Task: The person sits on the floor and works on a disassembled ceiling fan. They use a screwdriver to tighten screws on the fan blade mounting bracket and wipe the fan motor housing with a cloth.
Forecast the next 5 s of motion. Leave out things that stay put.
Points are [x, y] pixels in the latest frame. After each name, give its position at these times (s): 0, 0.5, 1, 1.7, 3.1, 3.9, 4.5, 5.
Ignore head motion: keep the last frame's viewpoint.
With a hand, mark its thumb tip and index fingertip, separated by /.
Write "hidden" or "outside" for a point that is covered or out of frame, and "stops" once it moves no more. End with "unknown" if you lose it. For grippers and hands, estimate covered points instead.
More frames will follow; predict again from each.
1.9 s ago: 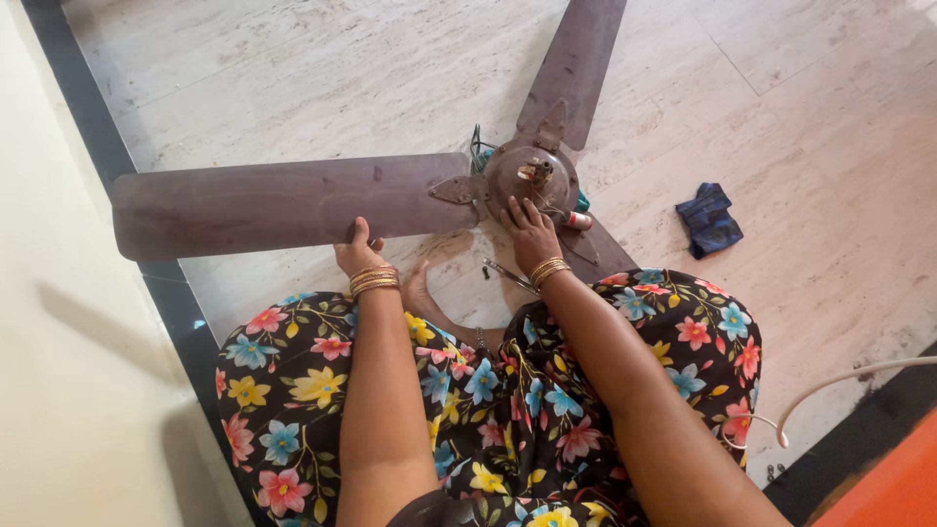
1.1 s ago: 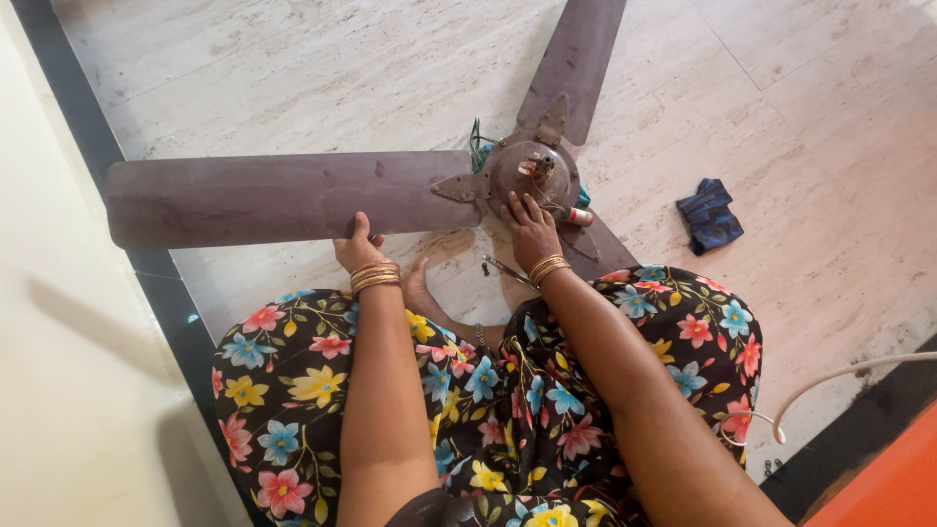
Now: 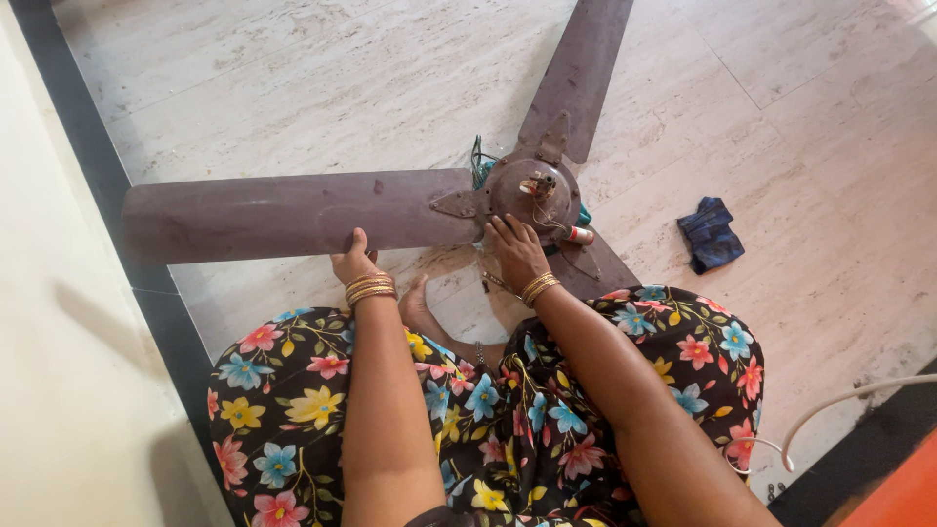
detached brown fan blade: [305, 215] [302, 214] [299, 220] [305, 224] [331, 240] [347, 242] [340, 250] [335, 250]
small screw: hidden hidden hidden [485, 266] hidden hidden [494, 240] [499, 227]
left hand: [361, 228]/[349, 231] [363, 230]/[350, 232] [363, 233]/[346, 232] [367, 238]/[352, 234] [367, 249]/[354, 270] [432, 242]/[382, 218] [478, 230]/[476, 208] [474, 230]/[481, 204]
right hand: [500, 251]/[489, 222] [501, 254]/[507, 252] [520, 275]/[521, 273] [492, 285]/[488, 284] [504, 283]/[485, 232] [496, 275]/[481, 227] [497, 242]/[504, 237] [503, 234]/[504, 226]

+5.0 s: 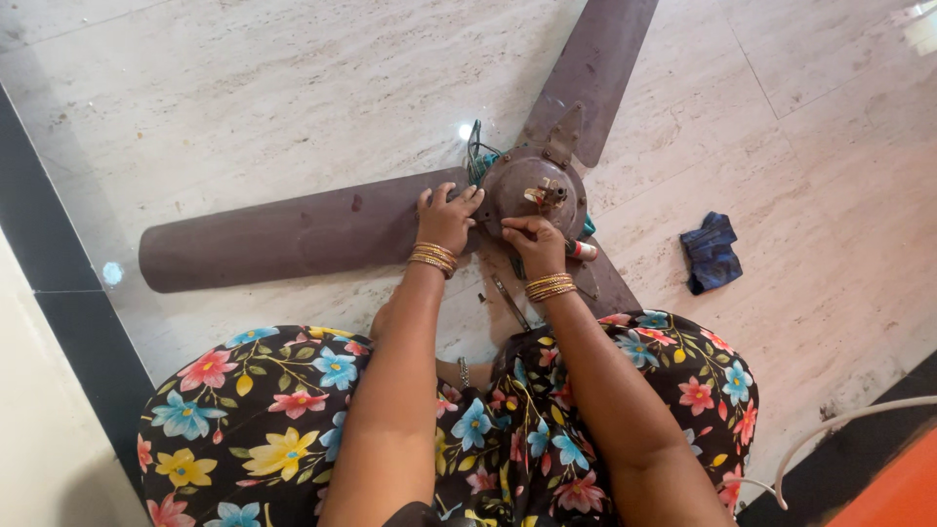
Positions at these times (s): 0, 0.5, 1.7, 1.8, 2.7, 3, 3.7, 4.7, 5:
detached brown fan blade: [307, 234] [305, 217] [306, 232] [307, 235] [309, 230] [310, 232] [300, 227] [253, 214] [255, 222]
small screw: [502, 222] [500, 218] [488, 208] [487, 209] [485, 208] [484, 211] [480, 211] stops
left hand: [472, 220]/[482, 191] [470, 219]/[483, 195] [472, 215]/[485, 194] [472, 218]/[484, 194] [473, 222]/[483, 192] [463, 218]/[457, 183] [331, 237]/[362, 261] [330, 227]/[314, 225] [340, 232]/[320, 229]
right hand: [506, 232]/[508, 222] [510, 229]/[506, 217] [493, 215]/[491, 215] [491, 210]/[491, 212] [488, 210]/[492, 213] [485, 212]/[490, 213] [479, 211]/[486, 210] stops

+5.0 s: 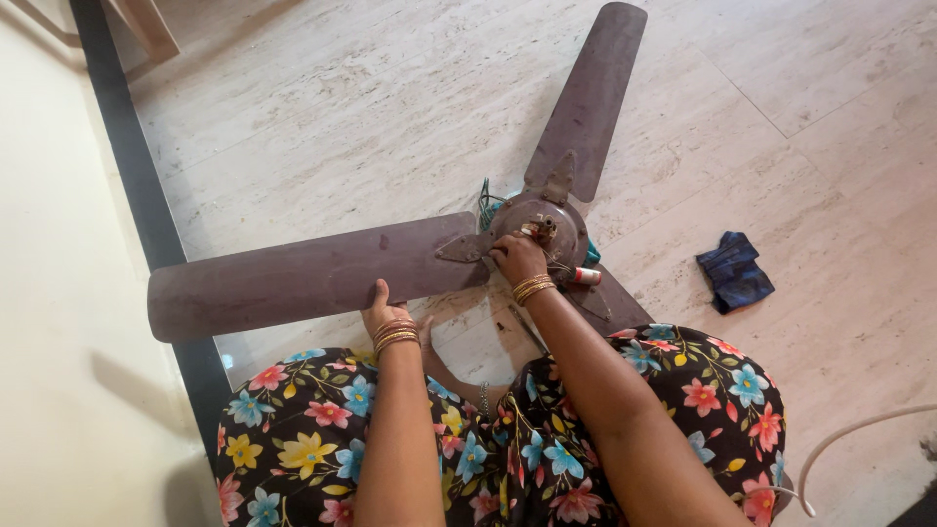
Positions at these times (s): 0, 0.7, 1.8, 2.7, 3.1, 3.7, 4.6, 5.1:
detached brown fan blade: [318, 277] [317, 272] [303, 264] [281, 250] [292, 252] [316, 260] stops
left hand: [381, 280]/[368, 281] [383, 276]/[368, 275] [386, 268]/[374, 267] [384, 263]/[375, 262] [384, 266]/[375, 264] stops

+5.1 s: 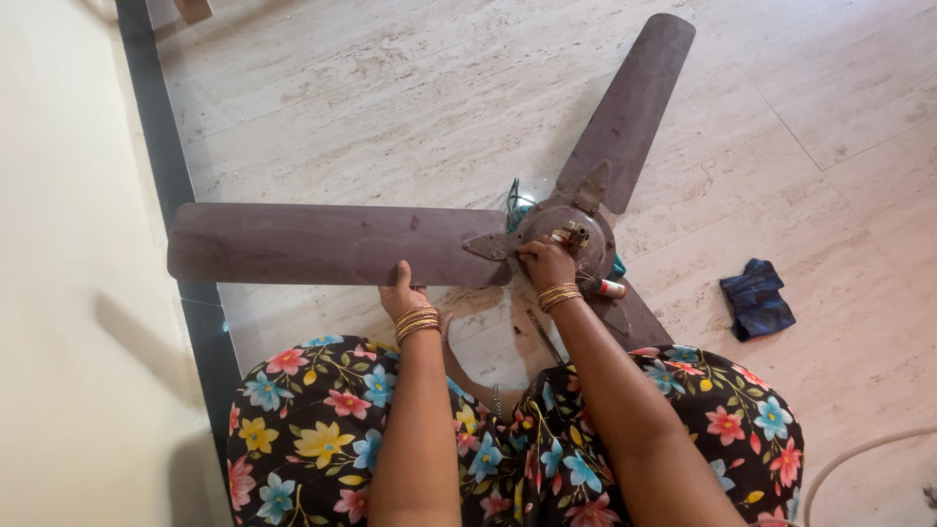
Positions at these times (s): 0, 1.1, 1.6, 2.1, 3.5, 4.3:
detached brown fan blade: [340, 244] [340, 245] [338, 243] [337, 243] [316, 199] [361, 256]
left hand: [405, 262]/[393, 260] [406, 262]/[394, 261] [405, 261]/[392, 259] [406, 261]/[393, 258] [413, 237]/[418, 236] [408, 263]/[400, 262]

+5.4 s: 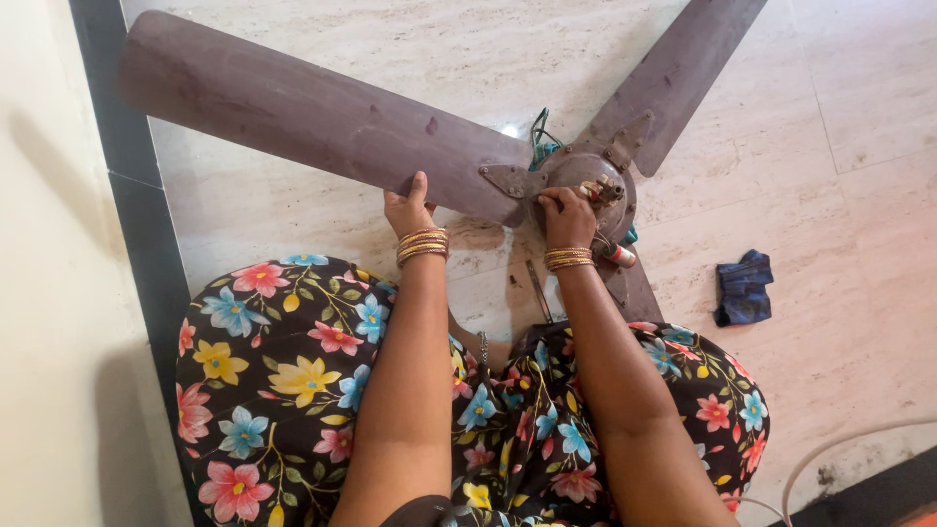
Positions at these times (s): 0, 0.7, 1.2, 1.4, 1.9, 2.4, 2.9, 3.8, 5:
detached brown fan blade: [325, 122] [339, 122] [336, 132] [339, 130] [338, 134] stops

